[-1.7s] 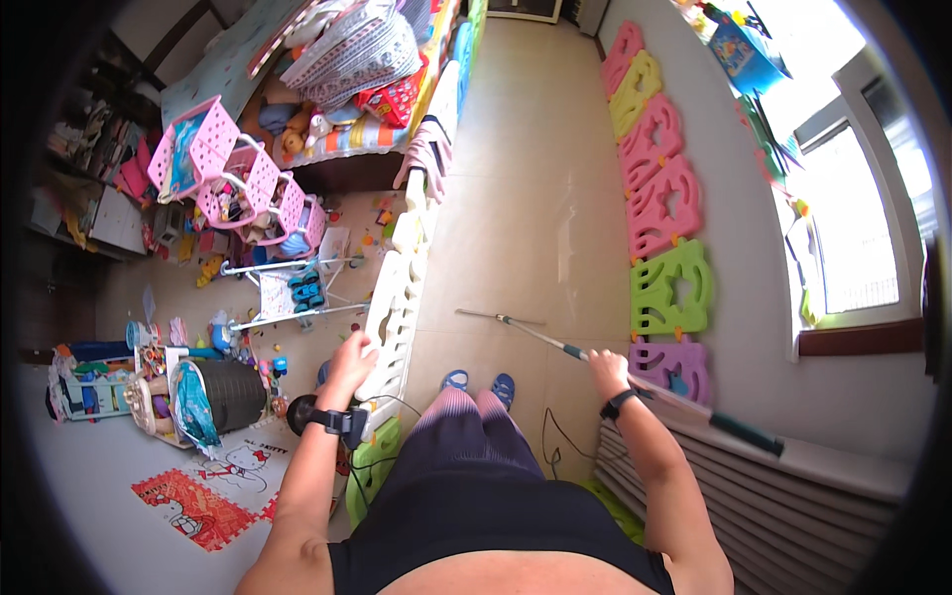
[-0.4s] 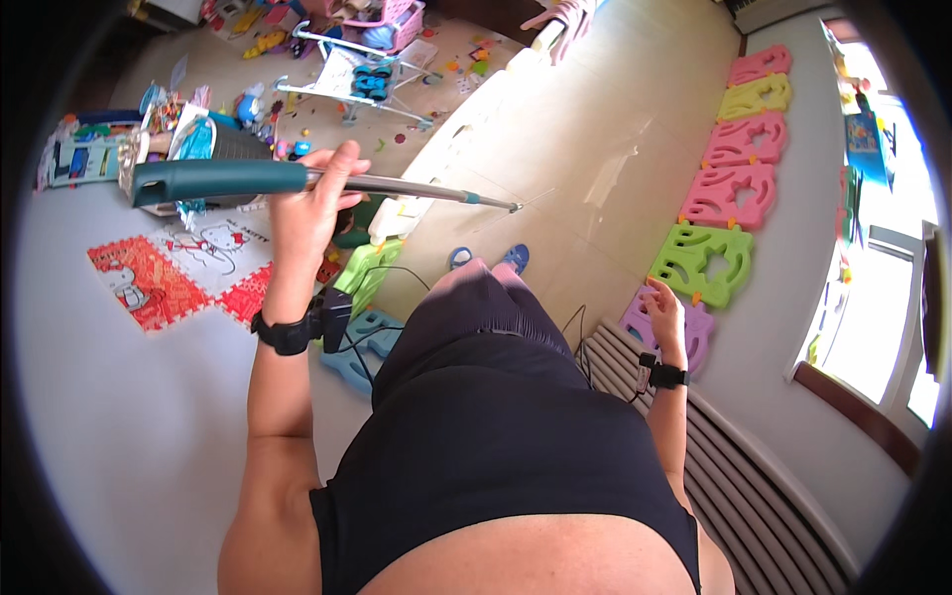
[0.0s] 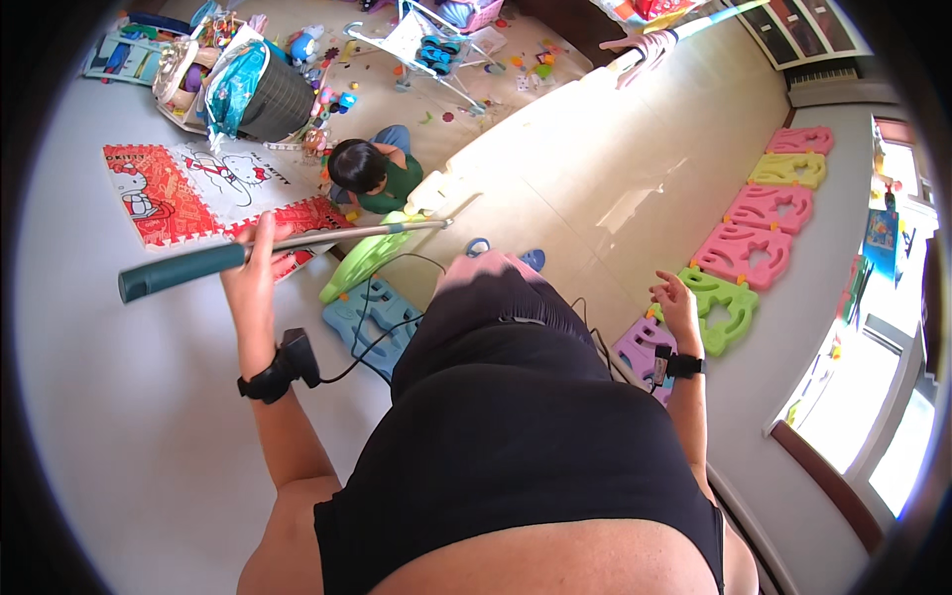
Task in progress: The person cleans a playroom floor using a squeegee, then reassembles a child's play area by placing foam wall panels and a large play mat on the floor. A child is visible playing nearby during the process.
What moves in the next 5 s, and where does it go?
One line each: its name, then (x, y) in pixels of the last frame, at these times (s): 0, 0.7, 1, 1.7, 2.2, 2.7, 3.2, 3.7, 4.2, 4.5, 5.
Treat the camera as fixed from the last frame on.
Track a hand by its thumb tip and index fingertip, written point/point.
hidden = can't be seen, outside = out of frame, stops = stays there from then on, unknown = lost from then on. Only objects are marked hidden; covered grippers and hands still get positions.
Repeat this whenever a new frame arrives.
long squeegee with teal handle: (309, 239) (366, 223) (550, 167) (674, 488) (601, 479) (766, 485) (766, 485) hidden hidden hidden hidden
left hand: (267, 215)/(275, 221) (286, 183)/(302, 205) (597, 121)/(567, 146) (672, 138)/(664, 121) (703, 153)/(689, 132) (752, 194)/(743, 186) (829, 208)/(815, 207) (820, 156)/(810, 156) (784, 37)/(780, 40) (790, 29)/(785, 24) (761, 13)/(755, 6)
right hand: (658, 287)/(657, 273) (583, 227)/(589, 201) (548, 220)/(589, 165) (658, 453)/(651, 444) (598, 459)/(588, 461) (735, 321)/(726, 309) (836, 195)/(834, 197) (828, 146)/(829, 149) (809, 65)/(794, 69) (802, 41)/(794, 48) (804, 38)/(793, 41)

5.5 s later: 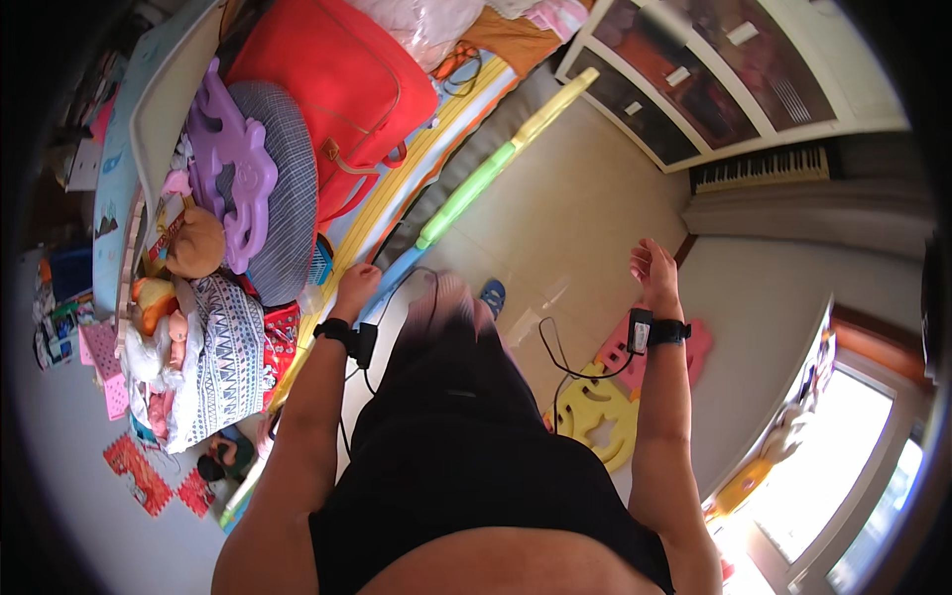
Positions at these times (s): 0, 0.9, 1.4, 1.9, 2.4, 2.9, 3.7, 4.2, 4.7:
linked yellow, green and blue plastic fence panels: (466, 195) (473, 199) (455, 176) (442, 178) (445, 190) stops
left hand: (378, 271)/(378, 273) (488, 217)/(475, 213) (440, 195)/(432, 189) (427, 201)/(417, 189) (423, 168)/(406, 146) (360, 212)/(351, 212) (391, 417)/(389, 420) (443, 463)/(444, 460) (419, 441)/(416, 442)
right hand: (649, 239)/(638, 241) (552, 111)/(560, 116) (507, 85)/(516, 95) (490, 88)/(513, 100) (649, 198)/(643, 197) (727, 220)/(722, 221) (620, 131)/(618, 126) (473, 127)/(455, 106) (242, 131)/(271, 94)

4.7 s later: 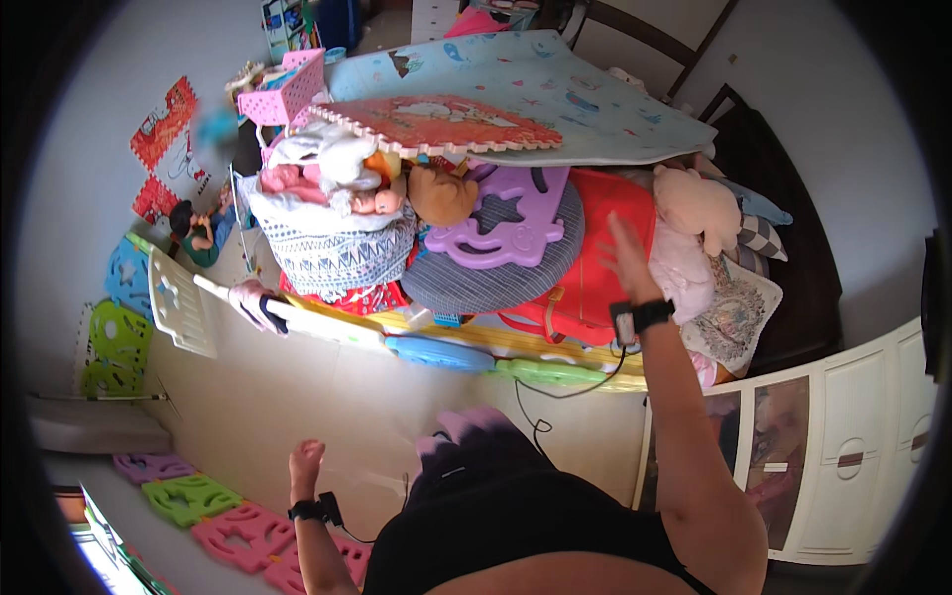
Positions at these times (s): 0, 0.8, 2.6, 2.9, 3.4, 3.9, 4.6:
red Hello Kitty foam puzzle tiles: (439, 123) (444, 104) (362, 138) (370, 121) stops
large double-sided blue and pale green play mat: (543, 92) (550, 87) hidden (519, 4) (546, 124) (576, 153) (604, 259)
left hand: (321, 445)/(315, 442) (397, 122)/(377, 119) (231, 198)/(219, 188) (275, 71)/(277, 64) (350, 73)/(342, 84) (378, 87)/(379, 92) outside
right hand: (611, 218)/(618, 220) (598, 207)/(596, 194) unknown

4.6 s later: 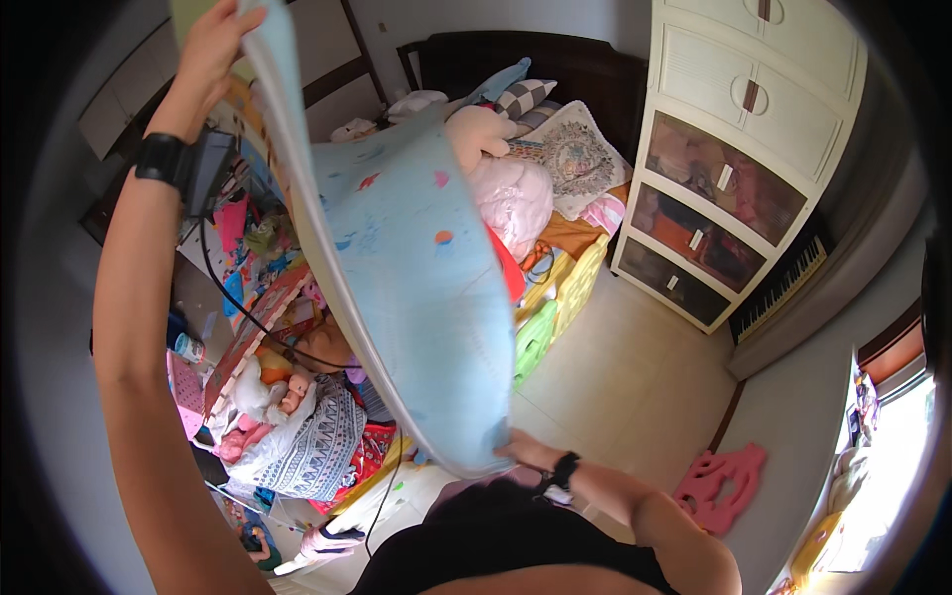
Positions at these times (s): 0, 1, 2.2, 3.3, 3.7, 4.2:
large double-sided blue and pale green play mat: (402, 253) (562, 404) (613, 555) outside (150, 548) (107, 471)
left hand: (262, 10)/outside outside (432, 575)/(464, 573) (337, 537)/(330, 521) (213, 495)/(209, 479) (153, 476)/(147, 450)
right hand: (495, 449)/(488, 436) outside outside unknown

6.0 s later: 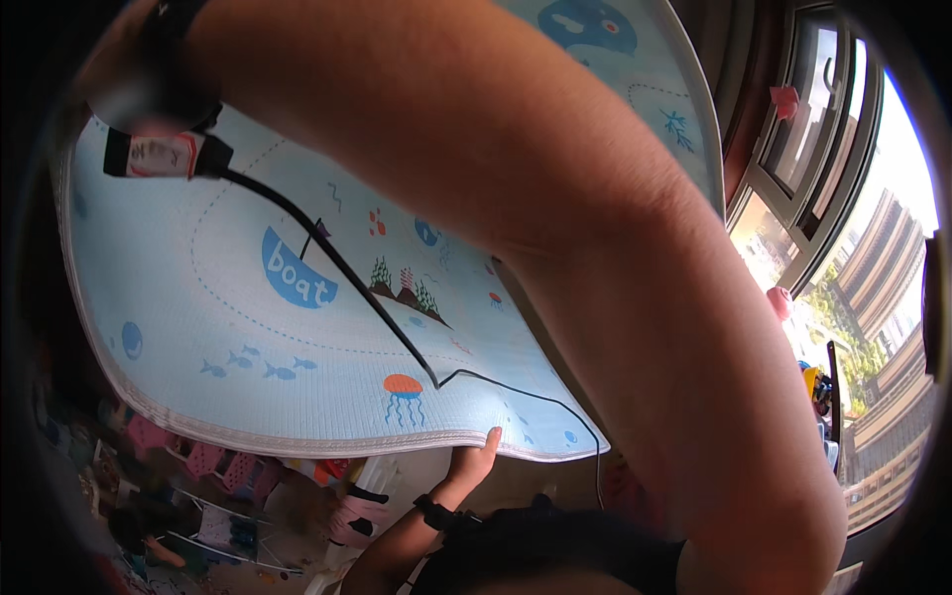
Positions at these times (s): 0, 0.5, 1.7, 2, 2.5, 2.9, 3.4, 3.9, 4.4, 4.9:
large double-sided blue and pale green play mat: (402, 260) (345, 259) (445, 263) (427, 298) (385, 348) (390, 358) (392, 356) (355, 383) (355, 402) (379, 433)
left hand: (499, 430)/(492, 415) (363, 471)/(359, 449) (173, 285)/(169, 249) (162, 324)/(162, 288) (163, 307)/(167, 281) (181, 282)/(192, 242) (180, 300)/(193, 244) (184, 413)/(188, 334) (234, 532)/(232, 499) (237, 506)/(241, 484)

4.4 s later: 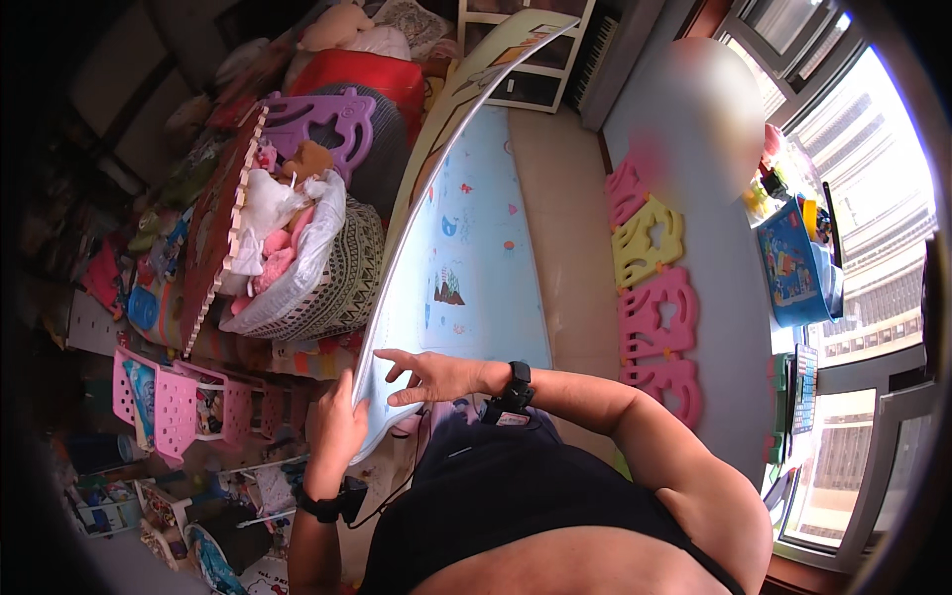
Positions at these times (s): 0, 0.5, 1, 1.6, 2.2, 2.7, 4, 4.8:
large double-sided blue and pale green play mat: (446, 238) (480, 252) (497, 253) (545, 238) (593, 252) (570, 263) (542, 96) (546, 148)
left hand: (361, 404)/(352, 372) (378, 362)/(374, 341) (388, 300)/(382, 284) (184, 298)/(167, 224) (290, 332)/(304, 262) (418, 365)/(425, 313) (546, 362)/(550, 326) (136, 55)/(146, 62)
right hand: (390, 403)/(380, 350) (458, 389)/(453, 368) (540, 388)/(532, 399) (594, 391)/(593, 390) (647, 366)/(658, 361) (604, 347)/(626, 329) (523, 292)/(500, 210) (385, 363)/(333, 292)

